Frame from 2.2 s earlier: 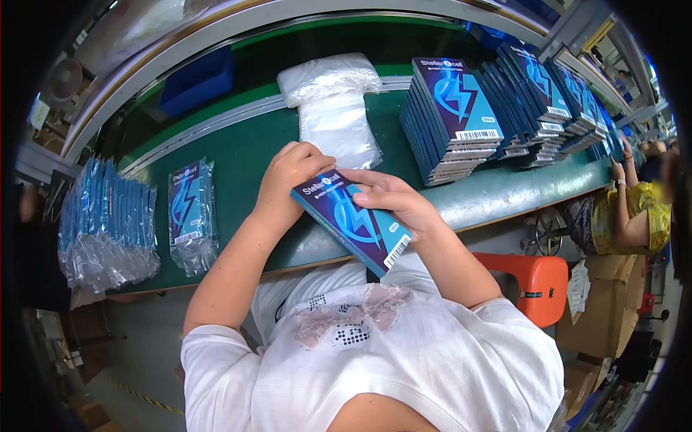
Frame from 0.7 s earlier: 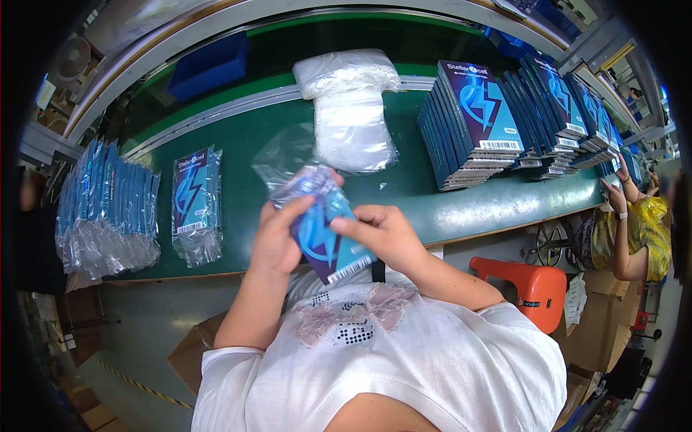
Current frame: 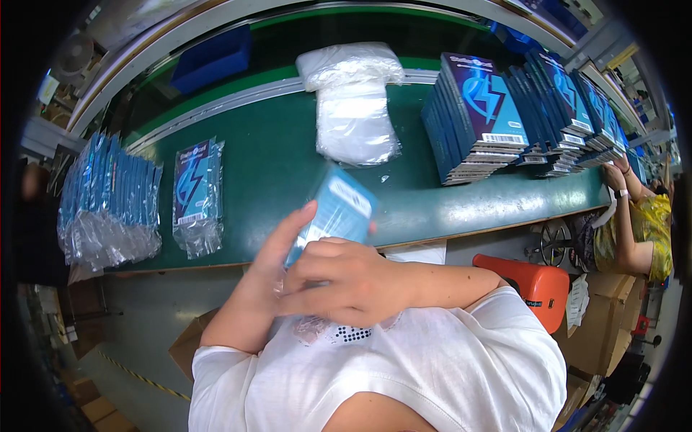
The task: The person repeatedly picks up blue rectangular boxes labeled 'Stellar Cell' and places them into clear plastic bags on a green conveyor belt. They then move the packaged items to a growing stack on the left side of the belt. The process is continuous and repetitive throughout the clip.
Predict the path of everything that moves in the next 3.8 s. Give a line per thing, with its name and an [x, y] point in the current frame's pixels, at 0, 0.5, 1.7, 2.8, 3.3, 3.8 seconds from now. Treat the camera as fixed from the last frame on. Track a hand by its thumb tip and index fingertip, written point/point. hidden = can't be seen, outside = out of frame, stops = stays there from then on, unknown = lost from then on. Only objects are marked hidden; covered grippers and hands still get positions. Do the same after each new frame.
blue Stellar Cell box: [333, 221] [197, 179] [192, 178] [192, 178] [192, 178] hidden
blue Stellar Cell box: [484, 99] [484, 99] [369, 205] [321, 178] [323, 205] [194, 180]
clear plastic bag: [327, 232] [196, 195] [194, 194] [194, 194] [194, 194] hidden
clear plastic bag: [355, 124] [355, 124] [362, 122] [284, 133] [318, 222] [194, 196]
left hand: [307, 201]/[354, 211] [217, 190]/[183, 148] [337, 147]/[339, 140] [302, 169]/[310, 154] [306, 194]/[349, 190] [206, 202]/[179, 159]
right hand: [316, 309]/[288, 298] [338, 265]/[317, 235] [381, 175]/[358, 161] [344, 224]/[351, 162] [337, 262]/[314, 257] [336, 276]/[300, 241]

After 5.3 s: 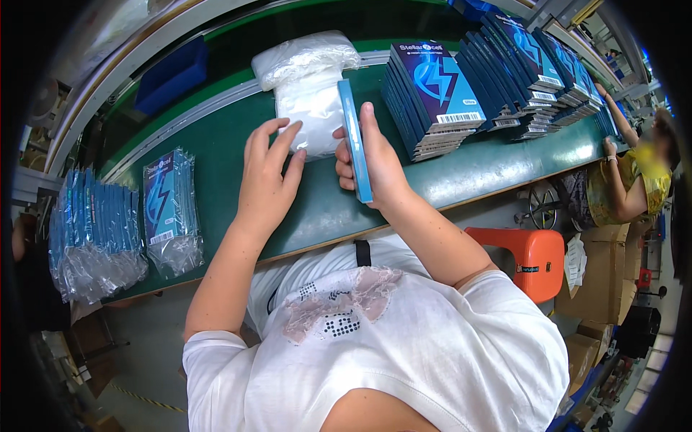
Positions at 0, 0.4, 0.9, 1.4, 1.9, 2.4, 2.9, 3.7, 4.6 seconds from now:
blue Stellar Cell box: [355, 140] [312, 137] [308, 142] [299, 152] [458, 74] [347, 212] [332, 201] [344, 208] [339, 186]
clear plastic bag: [310, 119] [310, 119] [310, 119] [310, 119] [310, 119] [314, 118] [310, 120] [307, 119] [287, 123]
left hand: [299, 149]/[297, 125] [324, 182]/[302, 154] [287, 167]/[314, 171] [268, 172]/[303, 176] [288, 167]/[287, 145] [299, 152]/[303, 147] [298, 162]/[298, 155] [309, 161]/[306, 156] [294, 174]/[297, 156]
right hand: [369, 104]/[337, 134] [330, 127]/[329, 106] [338, 146]/[340, 119] [336, 147]/[313, 135] [456, 122]/[454, 58] [367, 192]/[333, 162] [346, 192]/[325, 161] [355, 196]/[324, 158] [351, 178]/[348, 146]

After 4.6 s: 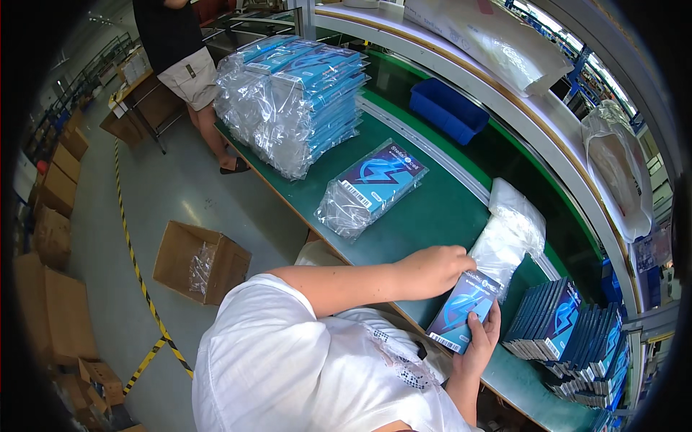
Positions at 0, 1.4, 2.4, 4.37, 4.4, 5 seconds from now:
blue Stellar Cell box: [465, 311] [397, 173] [403, 179] hidden hidden hidden
blue Stellar Cell box: [562, 319] [562, 319] [499, 322] [447, 163] [429, 170] [463, 203]
clear plastic bag: [494, 254] [384, 187] [394, 189] hidden hidden hidden
clear plastic bag: hidden [516, 272] [524, 274] [444, 173] [423, 179] [448, 211]
left hand: [458, 277]/[470, 270] [391, 184]/[400, 133] [475, 264]/[485, 262] [408, 188]/[415, 136] [392, 181]/[401, 133] [473, 232]/[487, 224]
right hand: [473, 314]/[487, 295] [456, 326]/[471, 299] [521, 311]/[509, 289] [432, 349]/[450, 316] [434, 346]/[452, 315] [570, 302]/[594, 306]

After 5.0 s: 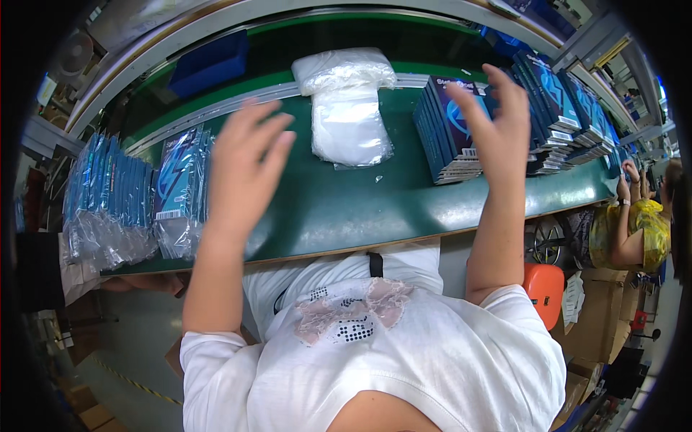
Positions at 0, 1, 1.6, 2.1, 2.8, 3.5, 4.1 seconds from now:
blue Stellar Cell box: [460, 117] [351, 196] [358, 194] [321, 170] [143, 141] [172, 175] [172, 175]
blue Stellar Cell box: hidden [460, 122] [460, 122] [460, 122] [460, 122] [460, 122] [398, 185]
clear plastic bag: [349, 127] [347, 120] [348, 128] [291, 134] [144, 152] [174, 192] [174, 192]
left hand: [281, 139]/[286, 118] [320, 154]/[322, 146] [321, 191]/[324, 177] [302, 172]/[308, 151] [183, 173]/[147, 137] [313, 179]/[314, 152] [328, 156]/[336, 142]
right hand: [452, 91]/[489, 70] [356, 171]/[339, 154] [367, 176]/[370, 169] [344, 225]/[351, 151] [317, 289]/[283, 265] [435, 116]/[482, 87] [405, 155]/[374, 153]

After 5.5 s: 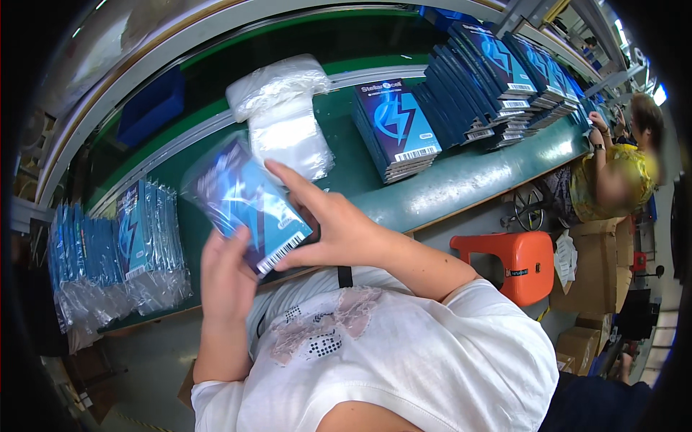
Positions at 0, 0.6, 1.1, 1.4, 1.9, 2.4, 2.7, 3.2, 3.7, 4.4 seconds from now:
blue Stellar Cell box: [255, 211] [128, 212] [128, 221] [124, 228] stops
blue Stellar Cell box: [398, 120] [398, 120] [398, 120] [398, 120] [367, 135] [299, 209] [319, 193] [310, 211] [298, 197] [337, 209]
clear plastic bag: [236, 189] [139, 233] [132, 238] [130, 244] stops
clear plastic bag: hidden [271, 159] [271, 159] [271, 159] [288, 148] [284, 136] [282, 144] [281, 141] [280, 155] [319, 218]
left hand: [240, 229]/[253, 205] [151, 244]/[127, 209] [139, 224]/[109, 209] [260, 170]/[262, 155] [271, 158]/[275, 148] [263, 175]/[271, 161] [249, 183]/[251, 169] [258, 180]/[254, 163] [268, 199]/[259, 184] [261, 238]/[310, 225]
right hand: [281, 249]/[271, 174] [283, 328]/[246, 309] [328, 193]/[316, 179] [374, 112]/[412, 79] [371, 133]/[374, 93] [300, 185]/[286, 164] [319, 173]/[318, 154] [313, 187]/[304, 168] [310, 187]/[321, 191] [316, 242]/[307, 241]

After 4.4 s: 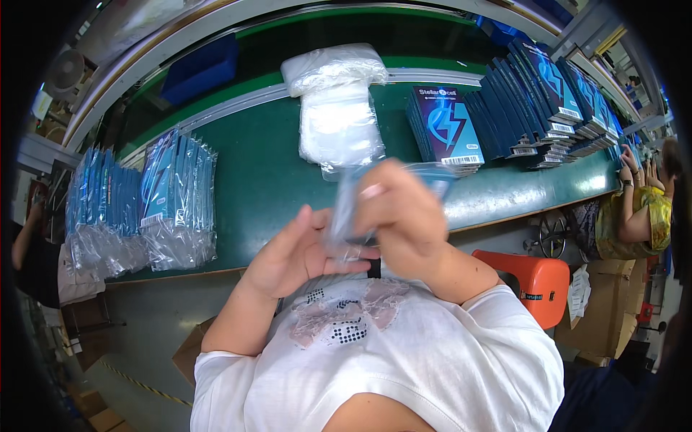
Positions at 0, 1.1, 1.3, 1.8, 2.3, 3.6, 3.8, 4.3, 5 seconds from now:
blue Stellar Cell box: [389, 194] [182, 178] [159, 178] [159, 178] [159, 178] [159, 178] [159, 178] hidden hidden
blue Stellar Cell box: [449, 126] [449, 126] [449, 126] [369, 226] [371, 214] [302, 179] [115, 155] [151, 176] [152, 178]
blue Stellar Cell box: hidden hidden hidden [441, 132] [441, 132] [441, 132] [441, 132] [441, 132] [437, 150]
clear plastic bag: [373, 200] [180, 195] [162, 196] [162, 196] [162, 196] [162, 196] [162, 196] hidden hidden
clear plastic bag: [341, 132] [341, 132] [341, 132] [344, 130] [340, 138] [296, 195] [117, 168] [153, 195] [155, 195]
left hand: [308, 209]/[356, 207] [212, 176]/[178, 136] [325, 201]/[339, 183] [333, 175]/[335, 167] [317, 183]/[321, 176] [279, 206]/[302, 192] [144, 175]/[112, 147] [175, 175]/[134, 151] [315, 153]/[323, 140]
right hand: [365, 222]/[359, 219] [440, 118]/[465, 90] [422, 133]/[452, 99] [383, 198]/[363, 188] [379, 191]/[373, 168] [311, 330]/[266, 306] [315, 311]/[276, 248] [402, 148]/[413, 113] [459, 115]/[417, 117]

